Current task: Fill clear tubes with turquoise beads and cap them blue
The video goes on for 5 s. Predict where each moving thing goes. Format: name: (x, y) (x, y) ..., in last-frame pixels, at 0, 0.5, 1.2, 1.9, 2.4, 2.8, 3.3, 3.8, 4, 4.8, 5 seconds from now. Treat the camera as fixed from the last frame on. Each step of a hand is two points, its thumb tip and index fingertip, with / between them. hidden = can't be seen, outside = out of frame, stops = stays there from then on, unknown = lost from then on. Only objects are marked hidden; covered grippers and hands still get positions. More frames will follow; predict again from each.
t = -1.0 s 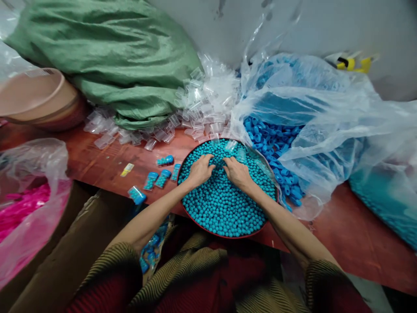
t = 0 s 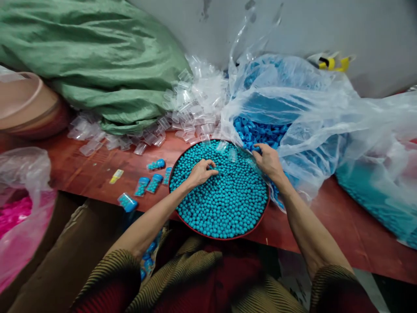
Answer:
clear plastic tube: (211, 168) (214, 171) (219, 168) (217, 175) (218, 178) (217, 175) (216, 180) (159, 172) (160, 173) (160, 177) (160, 177)
blue plastic cap: (254, 150) (226, 173) (226, 168) (221, 169) (220, 174) (218, 170) (215, 175) (161, 166) (161, 166) stops
left hand: (216, 172)/(214, 169) (216, 173)/(216, 171) (220, 170)/(220, 171) (224, 173)/(222, 165) (221, 176)/(220, 171) (219, 176)/(219, 164) (221, 177)/(219, 174) (163, 169)/(162, 161) (175, 155)/(176, 146) (199, 166)/(200, 164) (197, 166)/(199, 168)
right hand: (251, 152)/(250, 149) (232, 178)/(231, 171) (229, 172)/(230, 171) (226, 172)/(220, 173) (227, 178)/(221, 170) (213, 186)/(215, 165) (209, 194)/(213, 172) (217, 182)/(214, 175) (218, 158)/(215, 154) (216, 171)/(212, 160) (215, 174)/(211, 165)

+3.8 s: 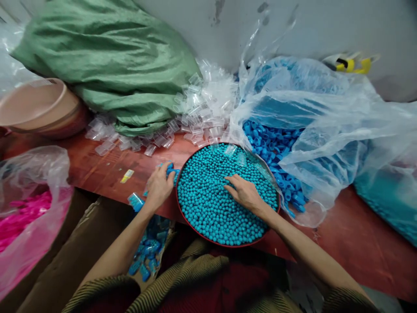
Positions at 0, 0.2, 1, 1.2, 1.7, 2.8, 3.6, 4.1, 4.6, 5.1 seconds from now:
bunch of clear plastic tubes: hidden hidden hidden hidden (218, 178) (225, 182) (220, 187) (219, 178) (223, 184) (222, 183)
left hand: (172, 171)/(172, 163) (184, 157)/(186, 148) (208, 168)/(209, 166) (206, 169)/(208, 171) (215, 172)/(217, 169) (223, 188)/(226, 175) (220, 189)/(220, 177) (219, 189)/(220, 173) (223, 187)/(223, 169) (221, 188)/(224, 173)
right hand: (225, 186)/(223, 178) (227, 161)/(224, 157) (225, 174)/(221, 163) (224, 177)/(220, 168) (225, 182)/(224, 183) (229, 179)/(223, 174) (207, 135)/(210, 130) (220, 166)/(215, 167) (220, 136)/(218, 138) (228, 137)/(227, 135)

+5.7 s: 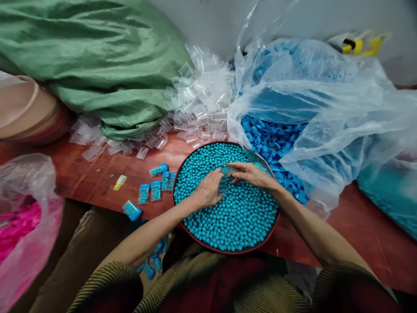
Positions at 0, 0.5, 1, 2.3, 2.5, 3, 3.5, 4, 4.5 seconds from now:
bunch of clear plastic tubes: (224, 181) (223, 183) (216, 192) (222, 197) (212, 198) (195, 191) (205, 186) (210, 186) (221, 181)
left hand: (220, 193)/(225, 176) (221, 193)/(225, 177) (213, 199)/(217, 182) (217, 204)/(222, 184) (209, 204)/(213, 182) (190, 199)/(193, 181) (202, 196)/(203, 179) (209, 194)/(206, 175) unknown
right hand: (231, 174)/(224, 166) (229, 173)/(225, 174) (224, 177)/(219, 173) (205, 169)/(199, 171) (190, 171)/(189, 169) (212, 202)/(210, 193) (225, 178)/(220, 172) (227, 150)/(224, 158) (224, 159)/(217, 161)

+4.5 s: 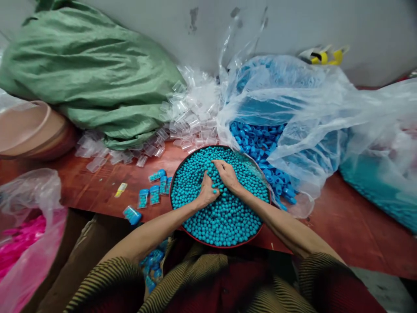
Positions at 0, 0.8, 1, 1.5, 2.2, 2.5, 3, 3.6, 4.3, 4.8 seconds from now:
handful of blue caps: hidden (253, 141) (250, 144) (238, 160) (231, 165) stops
clear plastic tube: hidden hidden hidden hidden hidden hidden (209, 186) (211, 188) (212, 194) (215, 197)
blue plastic cap: hidden hidden hidden hidden hidden hidden hidden (225, 189) (216, 190) (220, 194)
right hand: (215, 160)/(209, 163) (247, 136)/(245, 137) (242, 142)/(242, 143) (237, 158)/(233, 155) (236, 176)/(236, 176) (245, 187)/(230, 184) (232, 184)/(235, 184) (227, 188)/(221, 186) (221, 194)/(218, 195) (225, 193)/(222, 186)

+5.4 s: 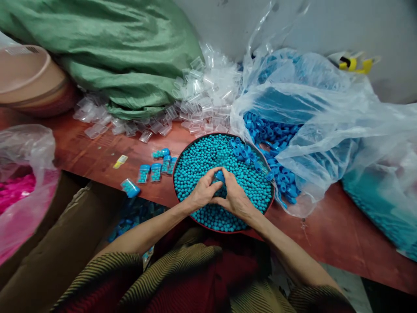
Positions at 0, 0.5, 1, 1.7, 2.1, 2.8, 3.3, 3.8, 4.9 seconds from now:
clear plastic tube: (219, 180) (219, 183) (186, 180) (144, 176) stops
blue plastic cap: (220, 175) (218, 180) (185, 175) (143, 168) stops
blue plastic cap: hidden hidden hidden hidden (237, 174) (235, 170) (224, 167) (223, 169) (222, 171)
left hand: (223, 183)/(223, 170) (224, 182)/(222, 179) unknown
right hand: (209, 198)/(219, 167) (209, 198)/(215, 171) (252, 163)/(257, 153) (248, 171)/(250, 162) (239, 176)/(241, 175) (237, 173)/(233, 167) (229, 171)/(223, 166) (229, 173)/(224, 171) (232, 177)/(222, 175)

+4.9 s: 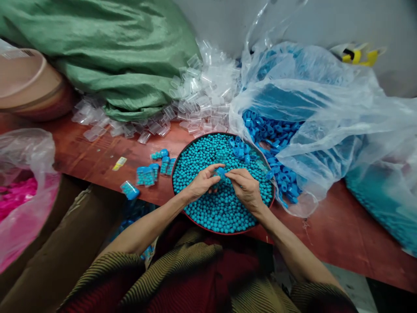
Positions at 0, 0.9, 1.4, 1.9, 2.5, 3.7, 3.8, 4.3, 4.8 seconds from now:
clear plastic tube: (218, 177) (219, 177) (217, 179) (152, 166) (155, 173) stops
blue plastic cap: (221, 172) (220, 172) (217, 174) (154, 160) (154, 164) stops
clear plastic tube: hidden hidden hidden hidden (223, 164) (222, 168) (221, 169) (219, 175) (219, 178)
blue plastic cap: hidden hidden hidden hidden (242, 162) (227, 163) (226, 164) (222, 169) (221, 173)
left hand: (223, 177)/(225, 166) (222, 179)/(223, 166) (223, 176)/(221, 174) (160, 163)/(157, 154) (224, 169)/(225, 162) (223, 170)/(224, 165) (224, 171)/(225, 163) (225, 172)/(224, 163) (224, 174)/(225, 167)
right hand: (231, 178)/(221, 176) (212, 191)/(217, 166) (209, 193)/(215, 168) (244, 155)/(249, 146) (249, 163)/(246, 164) (233, 166)/(227, 162) (232, 167)/(226, 162) (230, 172)/(224, 170) (229, 177)/(224, 174)

